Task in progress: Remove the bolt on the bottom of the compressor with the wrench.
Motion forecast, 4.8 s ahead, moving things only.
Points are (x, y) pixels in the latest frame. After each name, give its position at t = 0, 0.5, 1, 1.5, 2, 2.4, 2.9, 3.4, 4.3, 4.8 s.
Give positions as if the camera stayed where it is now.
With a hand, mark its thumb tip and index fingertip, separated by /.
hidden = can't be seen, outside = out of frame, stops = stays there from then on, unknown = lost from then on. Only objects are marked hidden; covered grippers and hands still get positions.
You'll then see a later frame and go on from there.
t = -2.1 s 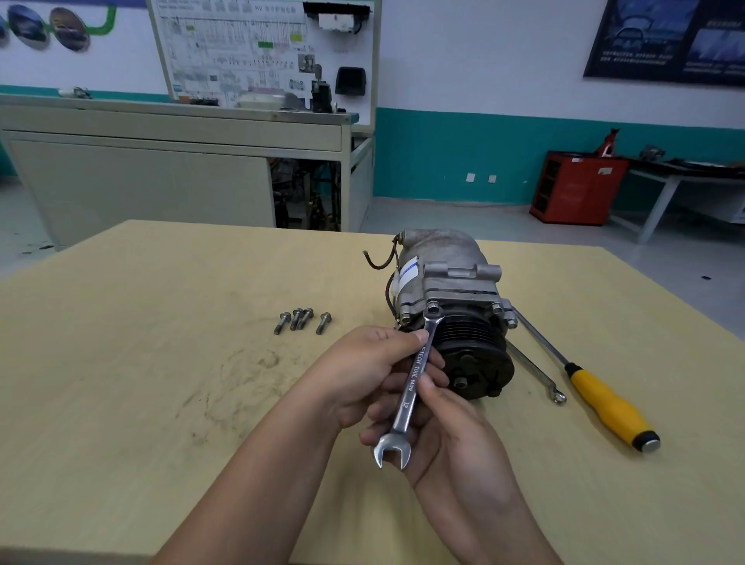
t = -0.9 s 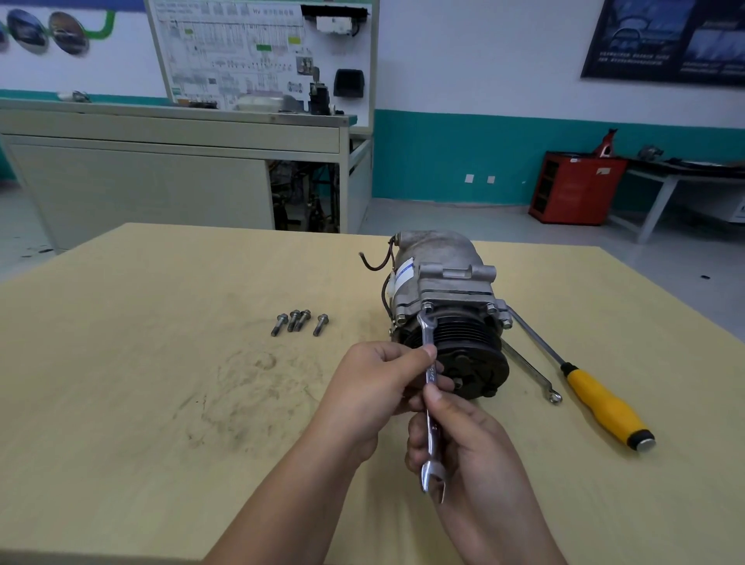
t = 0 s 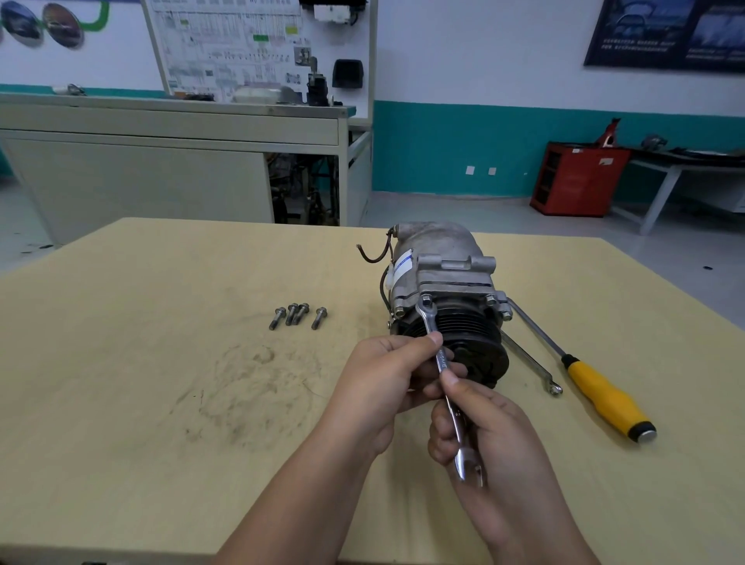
silver open-ended wrench: (447, 387) (457, 382) (463, 375) (455, 377) (432, 380) (426, 376) (416, 382) (448, 381) (447, 385) (446, 395)
left hand: (442, 333)/(453, 357) (447, 329)/(464, 355) (451, 324)/(471, 350) (445, 324)/(463, 354) (436, 320)/(443, 353) (426, 323)/(444, 354) (417, 328)/(428, 361) (444, 329)/(454, 359) (443, 322)/(457, 357) (449, 329)/(462, 365)
right hand: (438, 378)/(421, 398) (441, 369)/(435, 396) (446, 361)/(447, 395) (451, 364)/(431, 377) (418, 354)/(411, 369) (409, 356)/(398, 367) (408, 374)/(395, 385) (430, 373)/(433, 390) (425, 362)/(427, 359) (428, 374)/(423, 388)

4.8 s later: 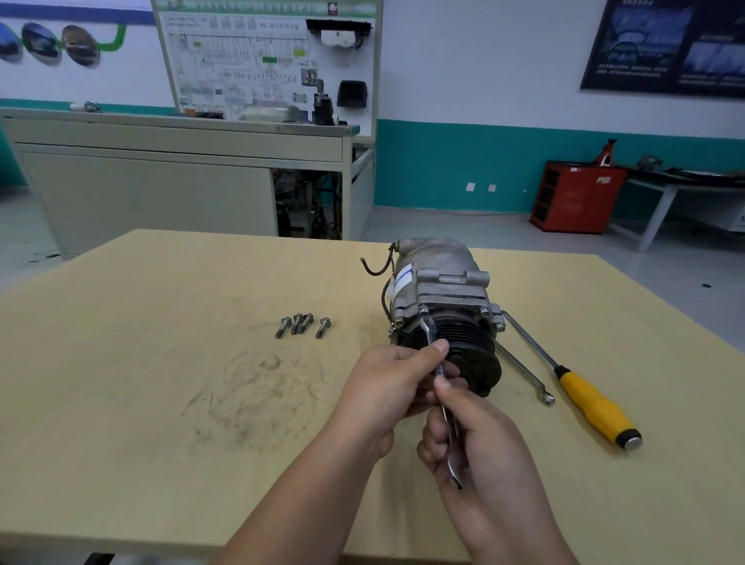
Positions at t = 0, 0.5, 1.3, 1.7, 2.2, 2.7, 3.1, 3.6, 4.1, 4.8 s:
silver open-ended wrench: (442, 398) (433, 388) (421, 387) (433, 394) (450, 389) (436, 385) (423, 383) (425, 393) (447, 390) (432, 390)
left hand: (446, 338)/(458, 371) (439, 332)/(451, 369) (426, 336)/(443, 371) (427, 339)/(451, 381) (439, 340)/(451, 366) (440, 328)/(441, 362) (428, 333)/(445, 362) (431, 339)/(439, 371) (437, 343)/(455, 363) (431, 338)/(450, 364)
right hand: (427, 379)/(422, 391) (419, 368)/(414, 378) (407, 367)/(401, 397) (423, 378)/(416, 379) (439, 366)/(426, 378) (418, 357)/(413, 368) (413, 358)/(404, 372) (414, 372)/(406, 384) (437, 363)/(423, 373) (414, 366)/(410, 378)

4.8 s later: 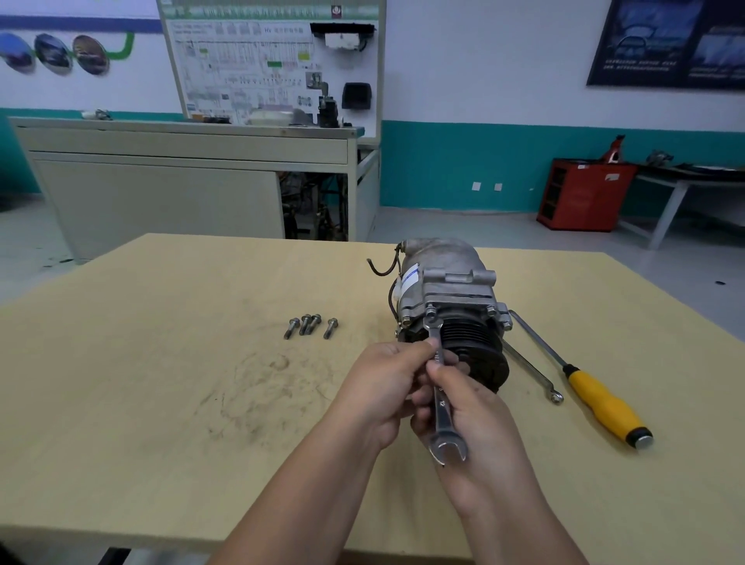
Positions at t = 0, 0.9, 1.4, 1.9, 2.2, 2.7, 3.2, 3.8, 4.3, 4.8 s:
silver open-ended wrench: (440, 389) (433, 394) (426, 391) (445, 395) (453, 388) (457, 387) (448, 400) (424, 394) stops
left hand: (438, 338)/(457, 363) (430, 342)/(448, 375) (429, 341)/(441, 373) (441, 344)/(456, 369) (444, 341)/(459, 365) (450, 326)/(458, 364) (448, 339)/(465, 377) (435, 337)/(445, 381) (433, 331)/(445, 372) (435, 331)/(445, 376)
right hand: (421, 365)/(418, 377) (428, 375)/(410, 390) (424, 370)/(406, 378) (426, 374)/(424, 382) (451, 369)/(425, 375) (438, 360)/(435, 364) (434, 375)/(433, 399) (418, 370)/(401, 394) (422, 364)/(399, 383) (422, 372)/(402, 387)

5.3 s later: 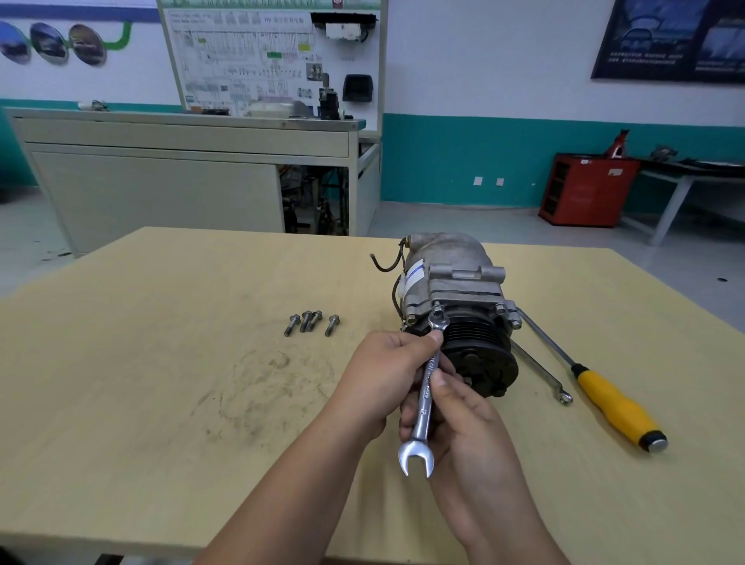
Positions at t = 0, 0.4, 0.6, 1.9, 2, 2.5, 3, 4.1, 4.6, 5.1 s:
silver open-ended wrench: (426, 391) (435, 390) (442, 389) (438, 396) (438, 396) (445, 399) (458, 394) (431, 389) (457, 400) (464, 393)
left hand: (440, 330)/(449, 379) (441, 324)/(462, 378) (445, 327)/(446, 382) (443, 329)/(459, 387) (441, 327)/(459, 384) (446, 337)/(446, 374) (449, 338)/(462, 380) (437, 339)/(455, 370) (448, 338)/(467, 369) (451, 333)/(462, 367)
right hand: (423, 371)/(405, 377) (433, 363)/(418, 374) (439, 360)/(422, 377) (437, 370)/(414, 395) (437, 370)/(414, 396) (437, 373)/(423, 395) (449, 367)/(427, 370) (429, 364)/(406, 367) (437, 366)/(429, 380) (444, 356)/(437, 357)

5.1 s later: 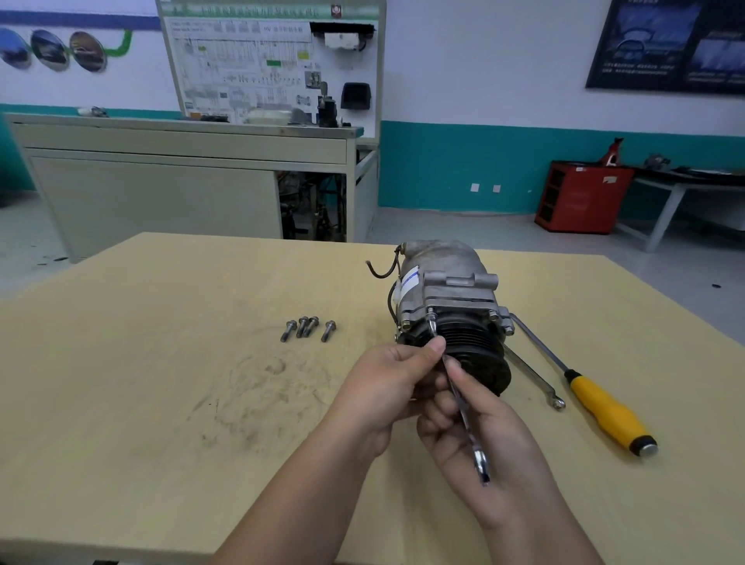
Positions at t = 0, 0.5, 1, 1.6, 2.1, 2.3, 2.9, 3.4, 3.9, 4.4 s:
silver open-ended wrench: (458, 398) (435, 387) (429, 398) (459, 396) (451, 395) (447, 398) (460, 405) (459, 425) (457, 424) (510, 425)
silver hex bolt: (432, 316) (430, 317) (429, 316) (430, 316) (433, 315) (433, 315) (432, 315) (433, 321) (313, 349) (303, 364)
left hand: (445, 339)/(456, 372) (433, 336)/(462, 366) (431, 346)/(449, 374) (444, 347)/(461, 366) (445, 333)/(474, 368) (442, 341)/(475, 375) (431, 306)/(432, 321) (431, 325)/(427, 339) (308, 352)/(304, 354) (307, 358)/(287, 352)
right hand: (438, 362)/(431, 362) (427, 361)/(406, 357) (425, 372)/(407, 377) (447, 365)/(426, 365) (433, 360)/(434, 367) (441, 364)/(420, 372) (440, 373)/(443, 399) (439, 403)/(444, 427) (441, 409)/(445, 434) (490, 397)/(490, 427)

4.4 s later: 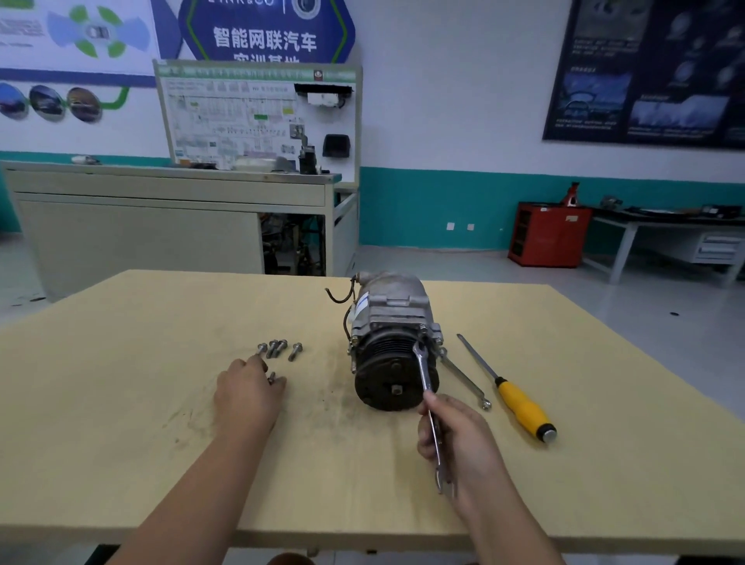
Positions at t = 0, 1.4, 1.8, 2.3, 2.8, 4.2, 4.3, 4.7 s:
silver open-ended wrench: (432, 412) (452, 390) (447, 389) (449, 387) (444, 392) (442, 382) (439, 382) (427, 381)
left hand: (275, 374)/(259, 369) (437, 347)/(431, 388) (475, 396)/(481, 444) (487, 412)/(503, 434) (473, 418)/(477, 455) (463, 381)/(472, 412) (460, 379)/(471, 412) (440, 379)/(457, 412)
right hand: (418, 392)/(414, 413) (435, 373)/(441, 393) (432, 373)/(436, 392) (433, 367)/(426, 380) (431, 368)/(426, 383) (434, 359)/(432, 379) (430, 359)/(428, 378) (425, 362)/(410, 369)

